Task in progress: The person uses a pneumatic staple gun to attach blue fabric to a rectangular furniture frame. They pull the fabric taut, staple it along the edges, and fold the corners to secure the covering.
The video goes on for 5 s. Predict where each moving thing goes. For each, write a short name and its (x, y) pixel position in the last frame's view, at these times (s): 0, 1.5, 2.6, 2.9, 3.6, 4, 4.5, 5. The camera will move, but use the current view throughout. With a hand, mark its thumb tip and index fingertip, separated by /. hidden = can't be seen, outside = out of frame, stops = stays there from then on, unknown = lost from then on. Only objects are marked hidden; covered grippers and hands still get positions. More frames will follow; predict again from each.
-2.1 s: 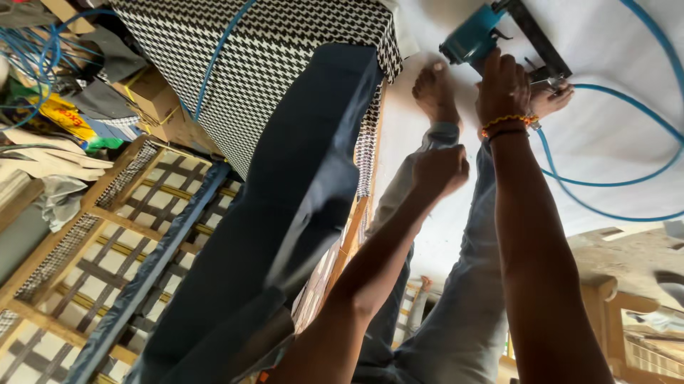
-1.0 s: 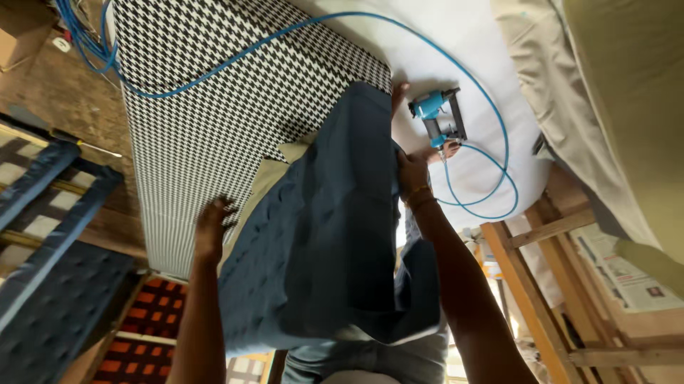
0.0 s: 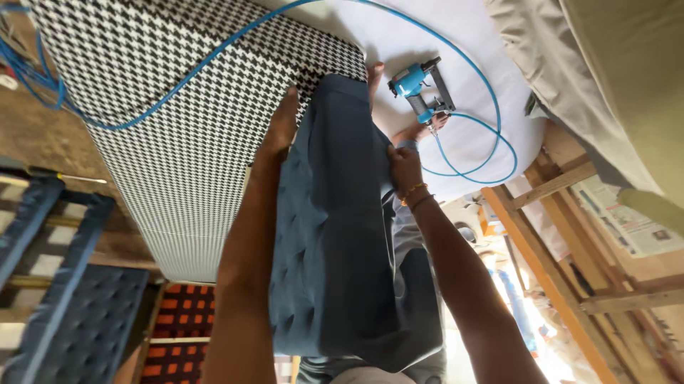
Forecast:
teal pneumatic staple gun: (420, 90) (393, 99) (350, 157) (350, 168) (380, 149) (358, 181) (362, 171) (357, 180)
dark blue upholstery fabric: (340, 229) (312, 207) (332, 217) (338, 217) (351, 213) (352, 213) (407, 215) (399, 205)
blue air hose: (496, 112) (464, 175) (485, 200) (485, 203) (488, 239) (495, 216) (488, 226) (486, 218)
left hand: (298, 93)/(306, 93) (339, 164)/(344, 139) (332, 169)/(345, 117) (331, 173)/(349, 111) (321, 111)/(288, 89) (305, 150)/(279, 130) (352, 214)/(353, 185) (341, 215)/(344, 189)
right hand: (385, 145)/(383, 155) (421, 121)/(433, 108) (378, 179)/(376, 176) (378, 191)/(377, 185) (387, 185)/(404, 168) (373, 220)/(375, 212) (381, 215)/(389, 200) (388, 209)/(389, 211)

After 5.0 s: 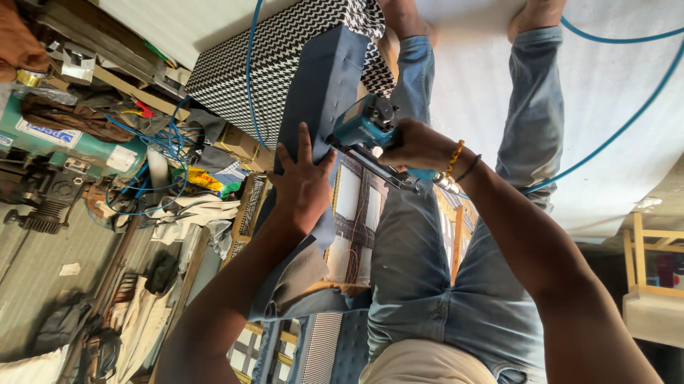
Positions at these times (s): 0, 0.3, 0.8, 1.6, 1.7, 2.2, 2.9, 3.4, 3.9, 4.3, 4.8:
teal pneumatic staple gun: (369, 133) (374, 128) (368, 147) (414, 128) (415, 121) (567, 38) (607, 105) (682, 159) (548, 48) outside (632, 104)
dark blue upholstery fabric: (312, 165) (312, 168) (307, 168) (222, 266) (227, 256) (243, 240) (189, 342) outside outside outside (246, 381)
blue air hose: (631, 119) (629, 128) (623, 138) (622, 227) outside outside outside outside outside (540, 86) (525, 28)
left hand: (324, 181)/(334, 152) (323, 188)/(330, 158) (324, 191)/(316, 174) (255, 344)/(215, 284) (277, 338)/(213, 294) (311, 280)/(235, 295) (294, 292)/(232, 299) (298, 289)/(240, 299) (306, 277)/(255, 289) (310, 270)/(257, 281) (313, 265)/(257, 278)
right hand: (383, 160)/(391, 161) (390, 157)/(391, 149) (384, 175)/(385, 167) (384, 223)/(368, 208) (396, 211)/(377, 205) (502, 94)/(511, 90) (534, 186)/(523, 178) (598, 234)/(580, 208) (490, 166)/(510, 118) (559, 253)/(592, 221) (559, 210)/(586, 192)

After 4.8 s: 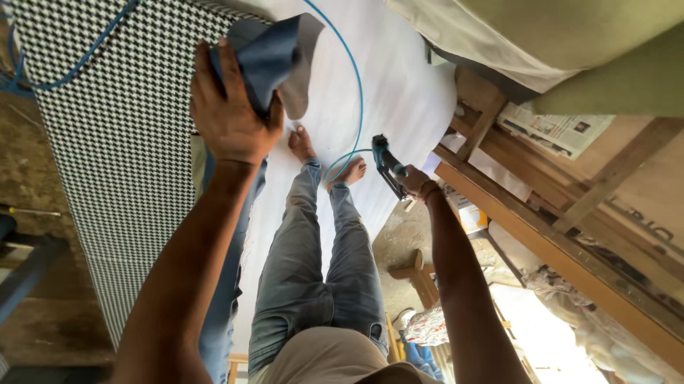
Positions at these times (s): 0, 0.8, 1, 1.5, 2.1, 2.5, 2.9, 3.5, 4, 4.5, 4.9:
teal pneumatic staple gun: (389, 165) (366, 63) (372, 69) (371, 73) (376, 75) stops
dark blue upholstery fabric: (262, 64) (269, 60) (275, 61) (271, 56) (274, 56) (269, 50) (272, 61) (252, 79) (222, 78) (277, 131) (272, 120)
blue air hose: (360, 101) (445, 74) (450, 75) (407, 102) (419, 57) stops
left hand: (272, 92)/(220, 45) (282, 91)/(229, 41) (280, 90)/(228, 41) (275, 88)/(223, 40) (280, 85)/(227, 38) (277, 89)/(223, 36) (271, 94)/(212, 44) (259, 124)/(254, 109) (267, 101)/(262, 97) (223, 112)/(218, 86) (268, 139)/(259, 125)
right hand: (389, 175)/(397, 171) (388, 138)/(395, 135) (402, 151)/(405, 145) (404, 169)/(410, 167) (375, 168)/(380, 168) (299, 76)/(301, 79) (255, 138)/(268, 142) (321, 124)/(316, 108) (309, 111)/(300, 97) (349, 98)/(359, 99) (334, 91)/(334, 89)

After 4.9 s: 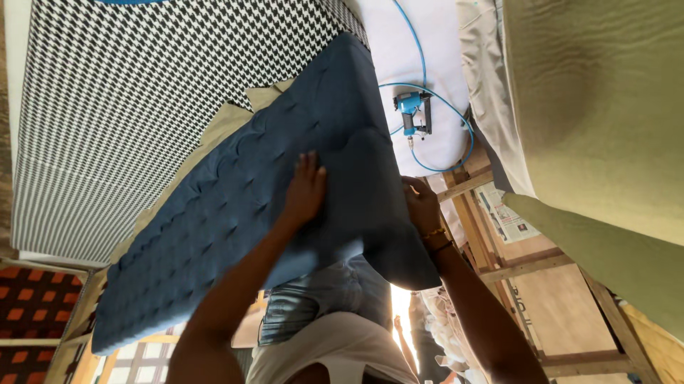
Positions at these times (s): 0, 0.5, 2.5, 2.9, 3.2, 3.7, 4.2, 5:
teal pneumatic staple gun: (413, 112) (413, 112) hidden hidden (363, 146) (340, 171) (349, 187) (388, 167)
dark blue upholstery fabric: (337, 171) (337, 179) (362, 155) (371, 154) (368, 155) (367, 151) (377, 153) (399, 180)
blue air hose: (444, 100) (444, 100) (444, 100) (436, 122) (428, 149) (425, 161) (425, 172) (452, 187)
left hand: (322, 179)/(321, 164) (398, 158)/(389, 150) (343, 203)/(350, 169) (352, 199)/(355, 171) (347, 201)/(347, 181) (340, 204)/(345, 179) (341, 199)/(373, 151) (392, 213)/(391, 163)

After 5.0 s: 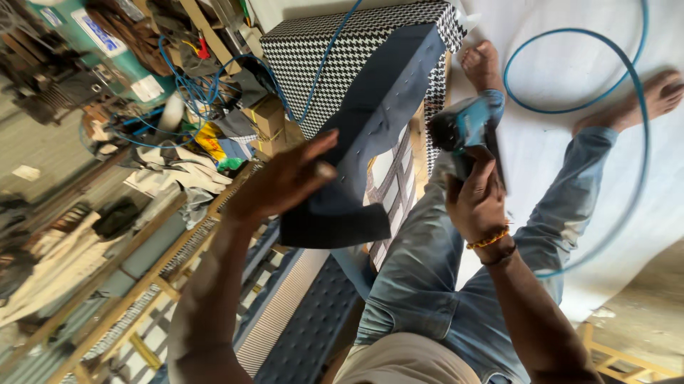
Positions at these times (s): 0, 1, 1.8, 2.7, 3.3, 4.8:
teal pneumatic staple gun: (468, 133) (372, 199) (397, 204) (590, 53) (589, 114) (370, 130)
dark blue upholstery fabric: (358, 144) (338, 142) (343, 142) (340, 162) (346, 152) (342, 164)
blue air hose: (641, 107) (521, 116) (535, 129) (487, 42) outside (539, 108)
left hand: (332, 183)/(325, 131) (329, 240)/(332, 225) (325, 244)/(327, 228) (296, 228)/(293, 220) (331, 239)/(334, 222) (282, 214)/(283, 199)
right hand: (451, 177)/(475, 150) (354, 252)/(353, 234) (404, 242)/(402, 232) (560, 79)/(578, 62) (569, 136)/(589, 99) (351, 199)/(361, 196)

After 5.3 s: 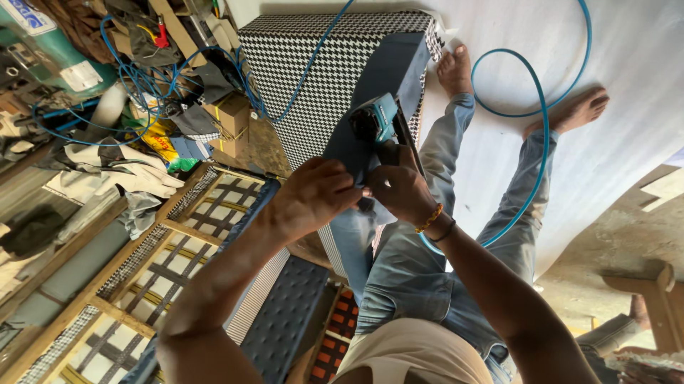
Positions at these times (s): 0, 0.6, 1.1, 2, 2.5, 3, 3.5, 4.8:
dark blue upholstery fabric: (355, 144) (356, 147) (358, 133) (352, 147) (347, 161) (338, 171) (339, 171) (349, 155)
blue air hose: (546, 123) (549, 127) (543, 131) (545, 133) (551, 147) (548, 159) (547, 167) (544, 157)
left hand: (350, 205)/(357, 194) (354, 210)/(352, 206) (370, 202)/(365, 189) (340, 221)/(341, 213) (321, 250)/(310, 248) (311, 248)/(311, 237) (324, 241)/(312, 238) (339, 205)/(341, 177)
right hand: (366, 188)/(372, 187) (368, 187)/(368, 183) (366, 196)/(368, 185) (363, 193)/(362, 184) (353, 202)/(361, 189) (351, 206)/(364, 193) (351, 205)/(364, 191) (361, 200)/(363, 181)

